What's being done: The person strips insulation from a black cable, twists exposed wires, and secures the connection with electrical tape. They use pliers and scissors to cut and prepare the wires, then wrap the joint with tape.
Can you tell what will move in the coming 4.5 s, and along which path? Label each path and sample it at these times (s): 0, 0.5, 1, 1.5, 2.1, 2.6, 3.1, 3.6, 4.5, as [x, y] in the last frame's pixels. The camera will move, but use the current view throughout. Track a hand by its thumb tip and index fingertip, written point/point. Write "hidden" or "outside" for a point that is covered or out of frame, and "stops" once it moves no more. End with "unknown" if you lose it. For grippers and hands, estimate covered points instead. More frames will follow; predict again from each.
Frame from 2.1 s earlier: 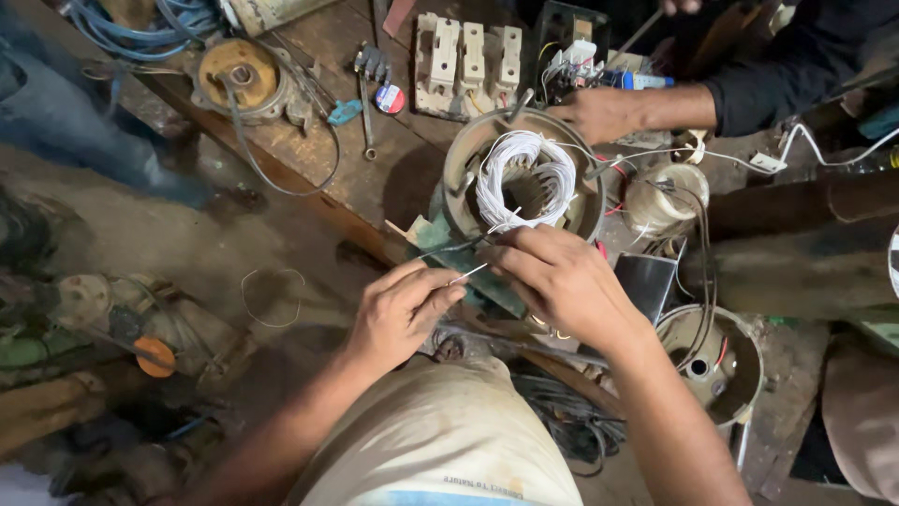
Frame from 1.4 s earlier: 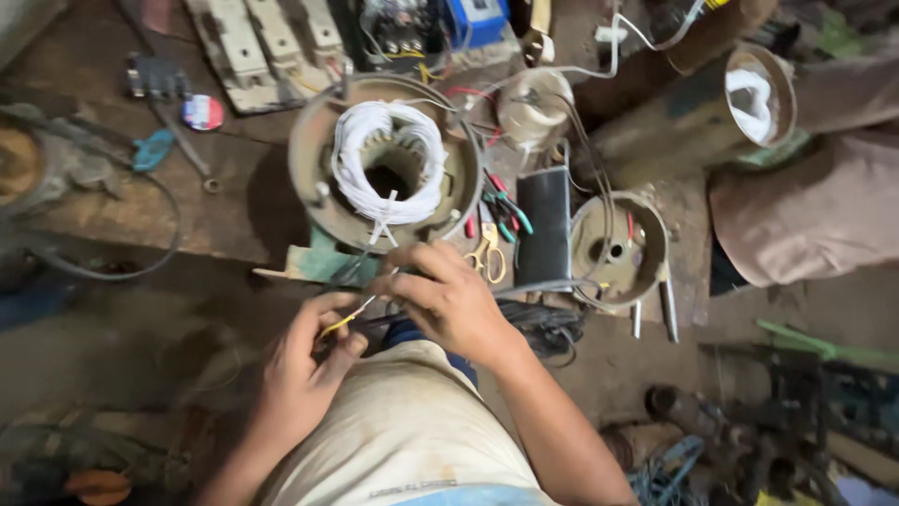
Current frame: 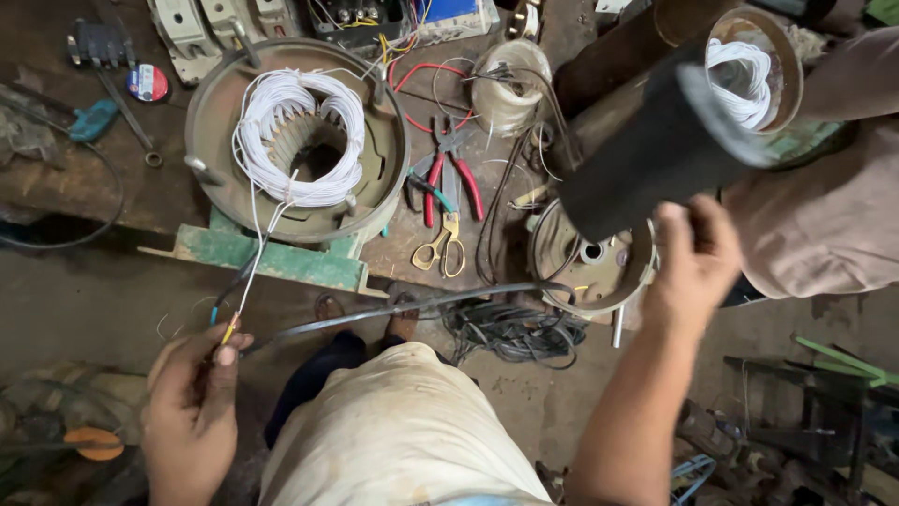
dark grey flattened sleeve: [660, 152] [603, 221] [494, 211] [633, 243] [622, 253] [431, 216] [423, 211] stops
round metal motor end cover: [593, 254] [593, 254] [593, 254] [593, 254] [593, 254] [593, 254] [601, 251] [627, 259] [587, 257]
black three-core cable: [414, 305] [412, 315] [382, 319] [404, 299] [407, 297] [391, 304] [415, 328] [453, 351] [402, 304]
left hand: [228, 348]/[230, 326] [252, 353]/[249, 323] [255, 358]/[247, 325] [228, 351]/[230, 327] [224, 351]/[225, 335] [227, 351]/[218, 338] [241, 358]/[234, 330] [267, 368]/[265, 342] [232, 348]/[224, 325]
right hand: [670, 210]/[690, 197] [652, 192]/[648, 190] [485, 253]/[502, 192] [608, 285]/[660, 240] [604, 294]/[644, 252] [485, 222]/[501, 200] [542, 264]/[561, 270] [620, 287]/[646, 311] [428, 207]/[478, 193]

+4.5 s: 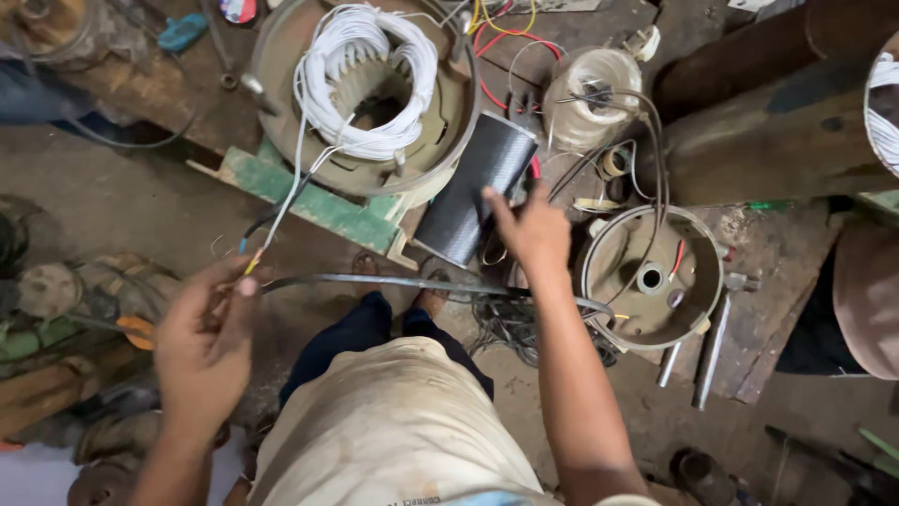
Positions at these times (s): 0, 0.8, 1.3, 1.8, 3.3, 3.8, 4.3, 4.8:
dark grey flattened sleeve: [475, 190] [591, 178] [547, 241] hidden [601, 147] [650, 147] [655, 243] [654, 234]
black three-core cable: [428, 284] [437, 290] [438, 300] hidden [432, 282] [446, 271] [483, 281] [485, 273]
left hand: [250, 285]/[248, 260] [252, 286]/[252, 272] [215, 291]/[217, 279] unknown
right hand: [483, 188]/[539, 186] [642, 212]/[668, 191] [693, 423]/[699, 417] [308, 464]/[324, 464] [534, 172]/[611, 132] [594, 193]/[673, 138] [628, 288]/[676, 250] [596, 268]/[624, 241]

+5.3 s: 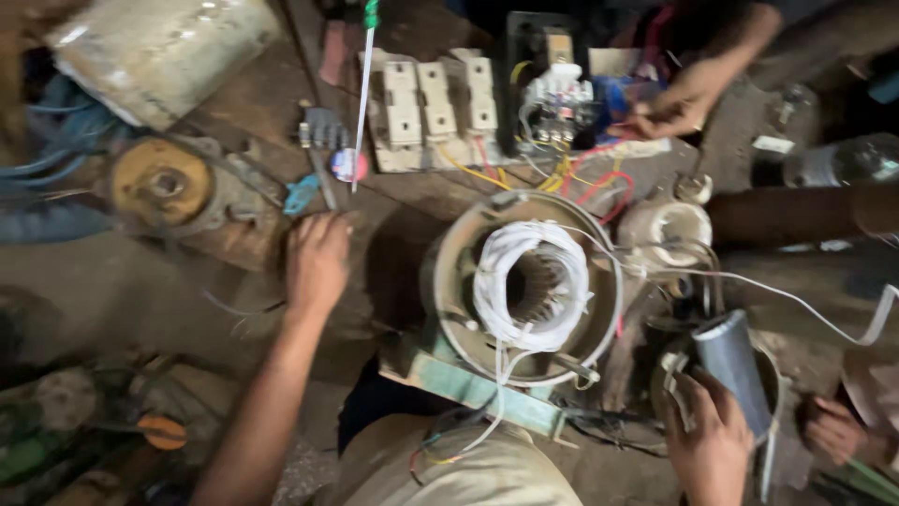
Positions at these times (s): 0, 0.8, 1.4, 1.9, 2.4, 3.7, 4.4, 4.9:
tape roll with red, white and blue label: [350, 164] [354, 220] [370, 288] [429, 205] [499, 178] [499, 178] hidden hidden
left hand: [362, 205]/[362, 182] [365, 193]/[359, 164] [370, 289]/[374, 267] [400, 245]/[423, 194] [429, 287]/[437, 242] [533, 315]/[535, 309] [498, 317]/[494, 312] [503, 315]/[497, 309]
right hand: [666, 397]/[684, 374] [619, 390]/[627, 363] [589, 396]/[601, 373] [554, 346]/[553, 323] [545, 334]/[531, 313] [527, 359]/[526, 320] [533, 330]/[541, 278] [579, 334]/[587, 293]

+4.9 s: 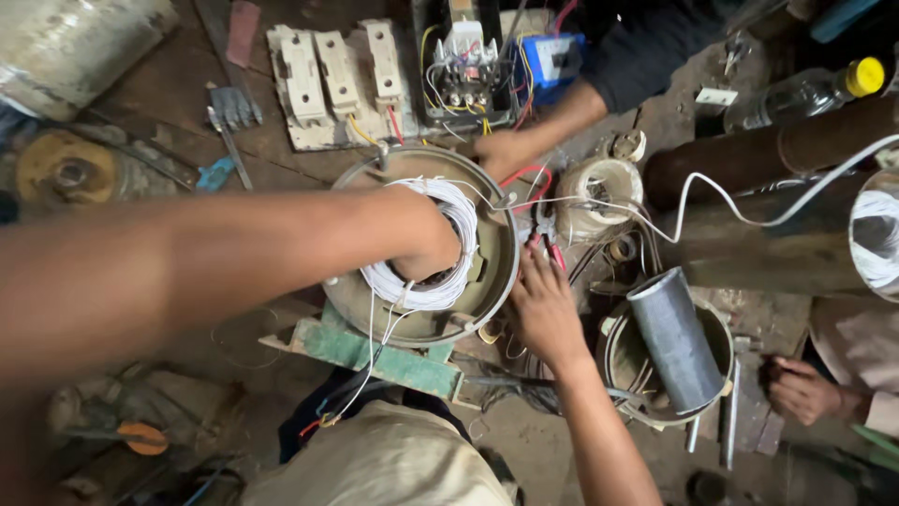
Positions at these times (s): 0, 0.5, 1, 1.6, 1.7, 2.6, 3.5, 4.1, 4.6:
black electrical tape roll: hidden [469, 440] outside outside outside [395, 420] [388, 408] [410, 434] [384, 395]
black three-core cable: [513, 381] [513, 381] [513, 381] [513, 381] [513, 381] [464, 378] [445, 390] stops
left hand: [401, 277]/[399, 273] [449, 450]/[437, 405] outside outside outside/[343, 502] [334, 437]/[308, 410] [348, 455]/[333, 436] [331, 449]/[328, 422] [340, 452]/[331, 411]
right hand: [494, 296]/[499, 253] [531, 447]/[533, 397] outside outside outside/[421, 474] [409, 462]/[400, 370] [390, 431]/[391, 414] [413, 469]/[416, 457] [381, 426]/[383, 417]

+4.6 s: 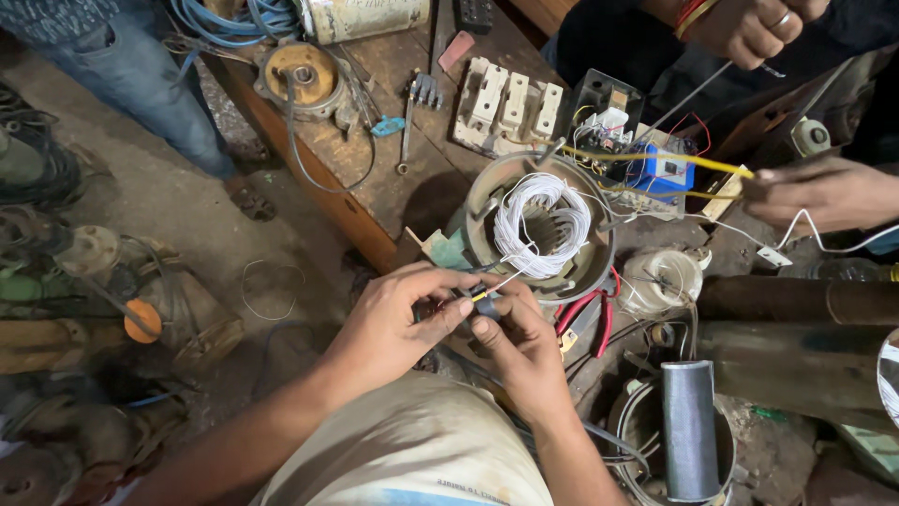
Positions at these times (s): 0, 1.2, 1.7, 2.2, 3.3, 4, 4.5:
black electrical tape roll: [487, 305] [468, 263] [479, 284] [462, 310] [464, 256] [456, 277] hidden
black three-core cable: [478, 370] [493, 377] [497, 362] [469, 348] [482, 352] [614, 427] [616, 435]
left hand: [467, 307]/[468, 281] [474, 293]/[454, 295] [457, 284]/[452, 274] [457, 270]/[448, 269] [470, 265]/[445, 268] [483, 283]/[462, 277] [467, 281]/[460, 287]
right hand: [475, 326]/[476, 324] [519, 301]/[534, 273] [525, 290]/[536, 282] [483, 294]/[502, 285] [510, 281]/[523, 252] [477, 306]/[478, 279] [488, 364]/[473, 376]

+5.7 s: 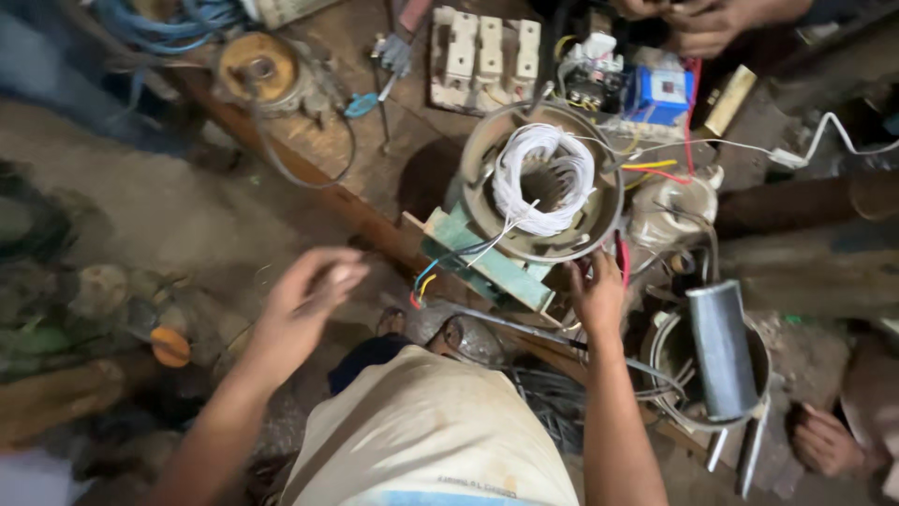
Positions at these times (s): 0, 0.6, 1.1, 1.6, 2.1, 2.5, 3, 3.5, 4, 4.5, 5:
dark grey flattened sleeve: [722, 350] [722, 350] [722, 350] [733, 383] [683, 340] [698, 349] [616, 249] [643, 304] stops
gold-handled scissors: hidden [586, 312] [707, 453] [742, 482] [688, 414] [698, 428] [732, 456] [713, 370] [721, 352] stops
short strip of dark tape: hidden hidden [579, 232] [579, 232] [579, 232] [579, 232] [579, 232] [579, 232] [579, 232] [597, 350] [532, 341]
left hand: [342, 276]/[353, 262] [377, 334]/[386, 329] [689, 413]/[691, 402] [759, 379]/[781, 371] [699, 339]/[705, 320] [720, 384]/[702, 350] [648, 303]/[630, 284] [614, 278]/[614, 264] [612, 276]/[606, 277] [619, 393]/[610, 383] [528, 359]/[519, 351]
right hand: [565, 252]/[585, 238] [590, 274]/[579, 290] [655, 480]/[648, 462] [702, 505]/[695, 487] [668, 445]/[657, 438] [675, 461]/[668, 456] [698, 473]/[693, 485] [707, 399]/[720, 394] [726, 386]/[738, 372] [637, 365]/[631, 351] [564, 373]/[567, 351]

